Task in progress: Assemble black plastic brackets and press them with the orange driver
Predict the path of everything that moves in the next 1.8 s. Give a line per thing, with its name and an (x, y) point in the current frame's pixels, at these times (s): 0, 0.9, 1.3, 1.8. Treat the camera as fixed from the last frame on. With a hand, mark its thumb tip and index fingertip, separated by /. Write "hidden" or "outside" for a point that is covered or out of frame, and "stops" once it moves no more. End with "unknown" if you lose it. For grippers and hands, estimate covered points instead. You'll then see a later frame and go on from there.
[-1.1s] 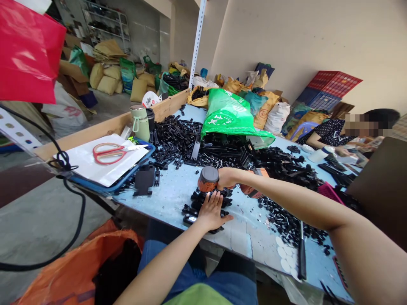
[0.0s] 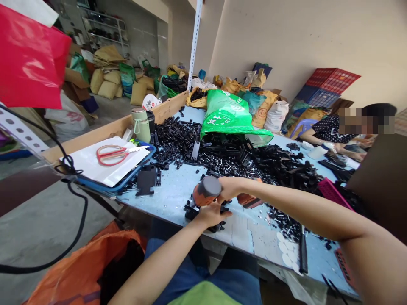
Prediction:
orange cordless driver: (209, 191) (241, 172) (237, 180) (237, 194)
left hand: (231, 213)/(224, 195) (222, 188)/(222, 177) (226, 198)/(222, 186) (223, 235)/(221, 201)
right hand: (221, 204)/(218, 199) (251, 184)/(251, 183) (248, 192)/(247, 191) (249, 206)/(249, 202)

